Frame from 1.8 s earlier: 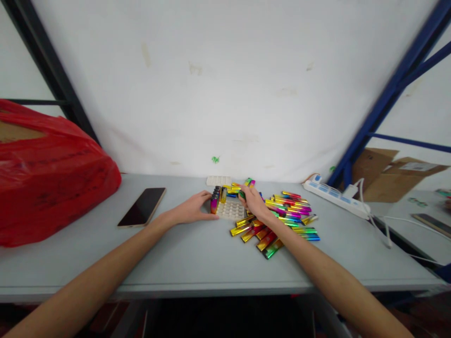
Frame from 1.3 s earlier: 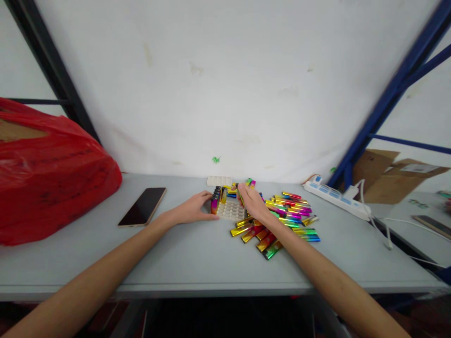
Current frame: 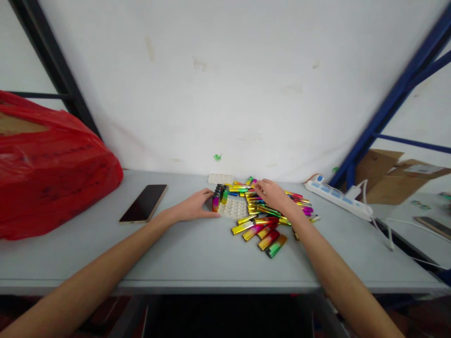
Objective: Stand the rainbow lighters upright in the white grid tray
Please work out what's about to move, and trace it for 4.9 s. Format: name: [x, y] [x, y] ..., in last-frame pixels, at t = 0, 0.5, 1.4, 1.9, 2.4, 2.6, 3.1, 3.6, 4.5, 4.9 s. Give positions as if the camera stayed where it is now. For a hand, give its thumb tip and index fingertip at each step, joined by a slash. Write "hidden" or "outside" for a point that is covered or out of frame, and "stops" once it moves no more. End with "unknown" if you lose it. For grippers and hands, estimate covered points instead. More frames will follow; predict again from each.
blue and gold lighter: [255, 188] [253, 186] [247, 190] [230, 196] [225, 196] stops
magenta and gold lighter: hidden hidden hidden hidden hidden hidden hidden [253, 188] [262, 184] [260, 185]
right hand: [254, 188]/[254, 188] [254, 188]/[255, 186] [238, 186]/[243, 196] [225, 196]/[232, 203] [219, 204]/[228, 203] [229, 192]/[233, 196] [252, 189]/[252, 193] [255, 190]/[252, 187] [260, 180]/[258, 185] [250, 184]/[252, 185]

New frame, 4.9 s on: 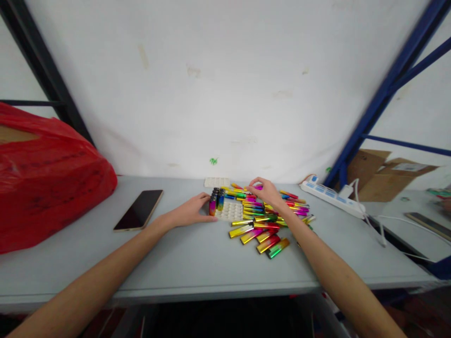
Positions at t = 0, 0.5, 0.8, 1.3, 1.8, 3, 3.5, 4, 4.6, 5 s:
magenta and gold lighter: [256, 188] [249, 185] [247, 187] [245, 191] [243, 195] [220, 204] stops
silver and gold lighter: hidden hidden hidden hidden hidden hidden [245, 191] [250, 183] [245, 188] [248, 193]

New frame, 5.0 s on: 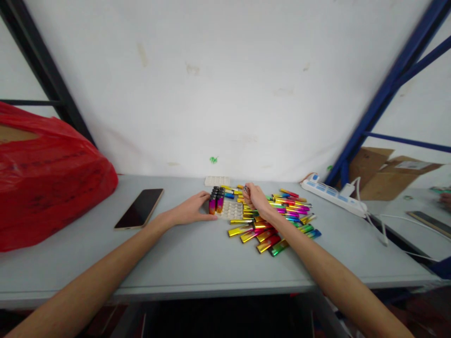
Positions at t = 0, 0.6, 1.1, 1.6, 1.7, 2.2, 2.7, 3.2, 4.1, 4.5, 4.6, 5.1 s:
silver and gold lighter: [247, 192] [236, 197] [220, 207] stops
gold metallic lighter: hidden hidden hidden hidden hidden [241, 188] [241, 191] [249, 186] [245, 188] [236, 194] [234, 193] [227, 196]
right hand: [244, 183]/[250, 195] [229, 194]/[233, 198] [218, 207]/[222, 206] [225, 197]/[231, 203] [235, 191]/[233, 191] [242, 190]/[244, 192] [244, 190]/[244, 191] [246, 176]/[248, 184] [237, 185]/[242, 196] [232, 190]/[236, 198] [230, 192]/[235, 199] [228, 200]/[231, 202]

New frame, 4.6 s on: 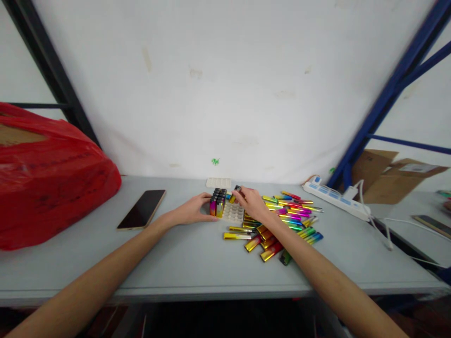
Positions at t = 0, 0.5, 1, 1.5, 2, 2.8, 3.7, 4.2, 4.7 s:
red and gold lighter: hidden [247, 189] [247, 191] [246, 193] [249, 185] [248, 191] [232, 199] [229, 200] [220, 199]
left hand: [219, 220]/[220, 203] [219, 221]/[218, 202] [219, 221]/[218, 202] [219, 221]/[218, 201] [219, 221]/[218, 202] [219, 221]/[219, 201] [219, 221]/[219, 201] [219, 221]/[219, 202] [210, 220]/[210, 200]
right hand: [232, 193]/[236, 200] [229, 201]/[233, 204] [240, 193]/[238, 193] [251, 194]/[250, 191] [248, 182]/[250, 187] [239, 186]/[248, 199] [230, 198]/[237, 205] [233, 193]/[234, 201] [238, 197]/[237, 199]

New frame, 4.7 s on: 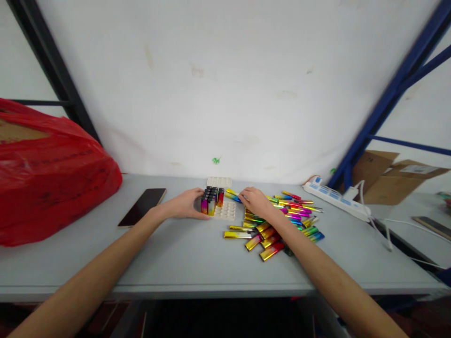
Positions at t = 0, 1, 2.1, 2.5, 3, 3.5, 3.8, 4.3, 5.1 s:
white grid tray: [221, 210] [228, 208] [231, 209] [230, 209] [230, 210] [231, 209] [224, 209] [229, 209] [230, 210]
silver and gold lighter: [211, 207] [219, 205] [222, 206] [222, 205] [222, 205] [222, 205] [215, 205] [221, 205] [223, 206]
red and gold lighter: [221, 198] [227, 197] [231, 197] [230, 197] hidden hidden hidden hidden hidden
blue and gold lighter: [235, 198] [246, 186] [247, 189] [236, 197] [231, 201] [230, 199] [224, 200] [229, 199] [231, 200]
silver and gold lighter: [232, 192] [232, 192] [232, 192] [232, 192] [232, 192] [232, 192] [237, 196] [240, 188] [245, 190]
left hand: [210, 219]/[210, 199] [220, 217]/[218, 198] [223, 216]/[220, 201] [223, 217]/[221, 199] [222, 217]/[220, 200] [222, 217]/[220, 201] [215, 218]/[214, 200] [221, 217]/[219, 198] [223, 218]/[221, 200]
right hand: [238, 196]/[237, 199] [246, 180]/[247, 185] [246, 178]/[241, 195] [233, 192]/[239, 198] [227, 199]/[229, 201] [242, 195]/[240, 194] [241, 199]/[244, 200] [243, 186]/[244, 185] [239, 189]/[250, 199]

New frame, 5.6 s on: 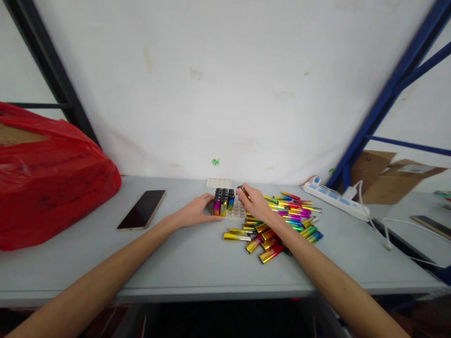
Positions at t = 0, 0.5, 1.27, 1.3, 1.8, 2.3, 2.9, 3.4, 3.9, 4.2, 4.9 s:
silver and gold lighter: [243, 191] [232, 204] [231, 205] [231, 205] [231, 205] [231, 205] [231, 205] [231, 205] hidden hidden hidden
green and gold lighter: hidden hidden [255, 198] [255, 198] [254, 197] [253, 190] [253, 186] [250, 190] [233, 205] [231, 208] [230, 208]
right hand: [236, 190]/[241, 199] [227, 202]/[237, 209] [256, 186]/[259, 193] [256, 187]/[259, 193] [255, 197]/[255, 196] [246, 191]/[249, 193] [245, 184]/[252, 196] [243, 187]/[246, 196] [227, 202]/[237, 209] [227, 210]/[235, 211] [230, 248]/[232, 237]

